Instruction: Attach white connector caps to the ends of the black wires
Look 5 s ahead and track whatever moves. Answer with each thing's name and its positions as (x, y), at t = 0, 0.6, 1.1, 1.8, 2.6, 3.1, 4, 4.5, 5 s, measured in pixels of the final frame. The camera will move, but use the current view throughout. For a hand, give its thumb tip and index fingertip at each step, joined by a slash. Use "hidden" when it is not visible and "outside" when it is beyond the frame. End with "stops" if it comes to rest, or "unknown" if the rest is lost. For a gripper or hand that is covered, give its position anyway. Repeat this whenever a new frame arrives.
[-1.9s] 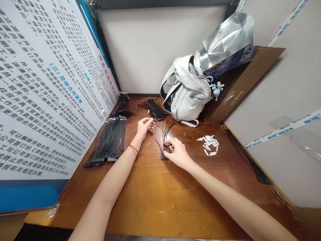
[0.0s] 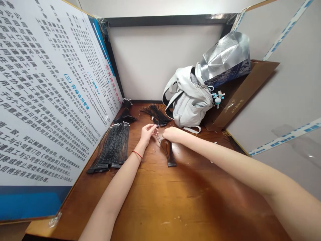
black wire harness with flat black connector: (167, 149) (163, 143) (162, 138) (159, 149) (166, 151) (166, 151) (164, 147) (166, 147) (168, 146)
small white connector cap: (155, 126) hidden hidden (152, 121) (159, 124) (160, 124) (152, 122) (148, 122) (149, 124)
left hand: (158, 125)/(156, 127) (167, 133)/(161, 132) (170, 138)/(162, 136) (153, 122)/(151, 121) (159, 125)/(157, 122) (160, 126)/(158, 123) (152, 124)/(151, 122) (149, 124)/(147, 122) (149, 123)/(147, 121)
right hand: (167, 137)/(166, 140) (164, 128)/(163, 131) (168, 115)/(168, 114) (161, 125)/(160, 126) (159, 126)/(159, 129) (160, 127)/(160, 129) (170, 158)/(173, 158) (171, 162)/(174, 155) (168, 161)/(171, 157)

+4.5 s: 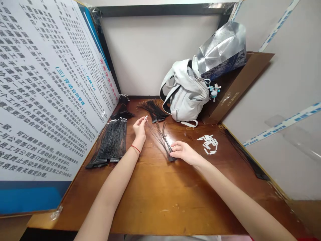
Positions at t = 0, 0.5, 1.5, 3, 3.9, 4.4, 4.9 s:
black wire harness with flat black connector: (164, 141) (166, 140) (163, 146) (162, 148) (163, 150) stops
small white connector cap: (146, 117) (146, 119) (149, 118) (155, 120) (159, 120) stops
left hand: (146, 119)/(145, 117) (146, 118)/(145, 116) (159, 122)/(157, 124) (157, 120)/(155, 118) (159, 121)/(157, 119) (159, 122)/(158, 119) (160, 123)/(160, 121)
right hand: (169, 155)/(172, 148) (166, 154)/(169, 150) (162, 148)/(164, 144) (159, 122)/(160, 123) stops

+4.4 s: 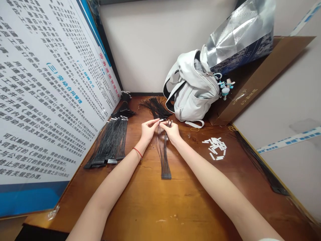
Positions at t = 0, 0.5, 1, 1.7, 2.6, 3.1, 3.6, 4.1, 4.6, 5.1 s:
black wire harness with flat black connector: (164, 153) (164, 153) (158, 147) (158, 147) (166, 145) (166, 149) stops
small white connector cap: (161, 120) (162, 121) (151, 118) (150, 119) (152, 118) (156, 119) (157, 119) stops
left hand: (160, 122)/(159, 119) (161, 123)/(161, 121) (150, 120)/(150, 118) (149, 120)/(149, 118) (152, 119)/(151, 117) (157, 121)/(155, 118) (157, 121)/(156, 118) (158, 122)/(156, 119) stops
right hand: (159, 123)/(160, 124) (160, 123)/(161, 124) (155, 149)/(155, 148) (158, 164)/(152, 159) (159, 134)/(161, 132) (157, 121)/(159, 124) (161, 119)/(162, 121) (157, 123)/(158, 124) stops

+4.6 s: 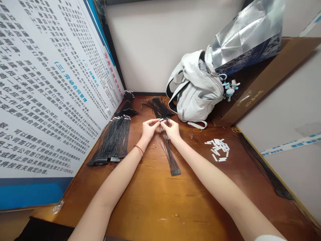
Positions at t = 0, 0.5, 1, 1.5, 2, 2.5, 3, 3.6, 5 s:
black wire harness with flat black connector: (169, 150) (169, 150) (170, 151) (164, 141) (169, 145) (169, 143) (172, 145) stops
small white connector cap: (161, 120) (162, 120) (163, 121) (155, 118) (155, 118) (158, 119) stops
left hand: (161, 122)/(160, 120) (162, 123)/(161, 120) (163, 124)/(162, 121) (155, 120)/(154, 117) (154, 120)/(154, 117) (157, 121)/(157, 118) (160, 121)/(159, 119) stops
right hand: (161, 123)/(162, 124) (161, 122)/(162, 124) (161, 122)/(162, 124) (163, 152)/(165, 153) (172, 162)/(169, 156) (165, 139)/(168, 137) (163, 118)/(165, 118) (161, 120)/(165, 120) (161, 124)/(164, 124)

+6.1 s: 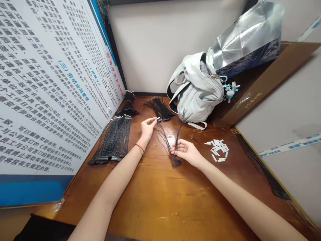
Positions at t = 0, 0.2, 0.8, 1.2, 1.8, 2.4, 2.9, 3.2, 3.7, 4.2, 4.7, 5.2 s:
black wire harness with flat black connector: (170, 142) (170, 142) (172, 143) (171, 143) (172, 145) (172, 145) (174, 146) (174, 145) (169, 143) (161, 140) (161, 141) (164, 142)
small white connector cap: (158, 118) (159, 119) (159, 119) (160, 119) (160, 119) (160, 118) (161, 119) (161, 118) (161, 115) (151, 112) (151, 112) (159, 113)
left hand: (157, 120)/(157, 118) (158, 120)/(157, 118) (159, 121)/(158, 119) (159, 121)/(158, 118) (160, 121)/(159, 119) (161, 121)/(159, 119) (162, 122)/(160, 119) (162, 122)/(160, 119) (167, 121)/(164, 124) (155, 117)/(155, 121) (155, 117)/(155, 120) (161, 120)/(161, 122)
right hand: (173, 152)/(174, 146) (167, 139)/(169, 134) (161, 119)/(164, 117) (159, 121)/(163, 119) (160, 120)/(164, 120) (161, 119)/(165, 119) (161, 120)/(165, 120) (161, 119)/(165, 119) (164, 118)/(167, 118) (161, 153)/(160, 149) (164, 155)/(161, 149) (161, 124)/(163, 123)

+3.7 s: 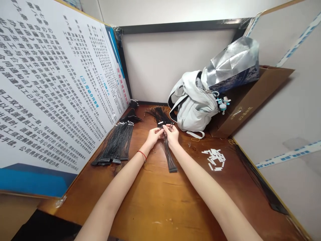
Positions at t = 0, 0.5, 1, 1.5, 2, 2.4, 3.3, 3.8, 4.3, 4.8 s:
black wire harness with flat black connector: (168, 150) (159, 146) (160, 147) (163, 149) (166, 147) (169, 152) (170, 152) (170, 152) (170, 153) (165, 146)
small white connector cap: (160, 123) (152, 120) (152, 120) (159, 121) (155, 123) (159, 126) (160, 127) (160, 126) (161, 127) (155, 125)
left hand: (165, 129)/(163, 131) (155, 125)/(155, 128) (156, 124)/(155, 128) (161, 127)/(161, 129) (157, 127)/(155, 122) (160, 128)/(160, 125) (160, 128)/(159, 125) (160, 128)/(159, 126) (161, 129)/(160, 127) (156, 126)/(155, 125)
right hand: (163, 126)/(167, 126) (158, 158)/(158, 155) (161, 160)/(159, 154) (160, 131)/(162, 130) (163, 124)/(163, 126) (161, 126)/(163, 126) (159, 128)/(160, 129) (159, 128)/(160, 130) (159, 128)/(161, 130) (164, 152)/(165, 151)

